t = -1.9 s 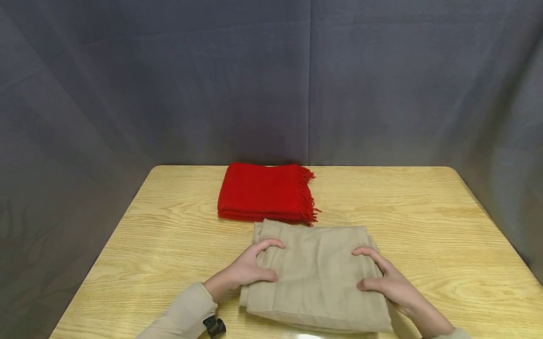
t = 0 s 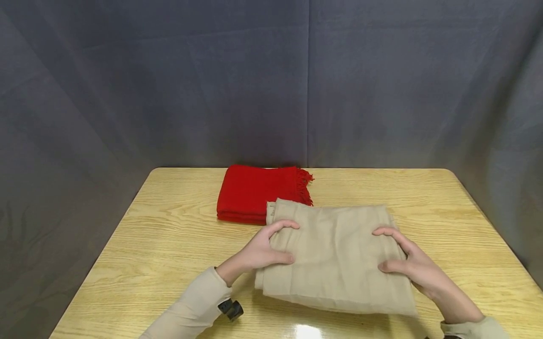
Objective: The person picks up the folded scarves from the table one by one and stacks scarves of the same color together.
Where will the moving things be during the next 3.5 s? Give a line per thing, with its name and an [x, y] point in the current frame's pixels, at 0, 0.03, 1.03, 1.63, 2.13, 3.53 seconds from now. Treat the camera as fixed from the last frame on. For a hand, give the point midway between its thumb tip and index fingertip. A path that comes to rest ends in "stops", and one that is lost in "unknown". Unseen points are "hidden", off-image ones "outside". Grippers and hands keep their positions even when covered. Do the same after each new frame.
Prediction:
folded beige scarf: [335, 257] [336, 257] [347, 237] [356, 227] [361, 219] [372, 196]
left hand: [298, 238] [298, 237] [307, 220] [314, 211] [319, 202] [330, 181]
right hand: [369, 244] [369, 243] [379, 226] [387, 217] [391, 209] [403, 190]

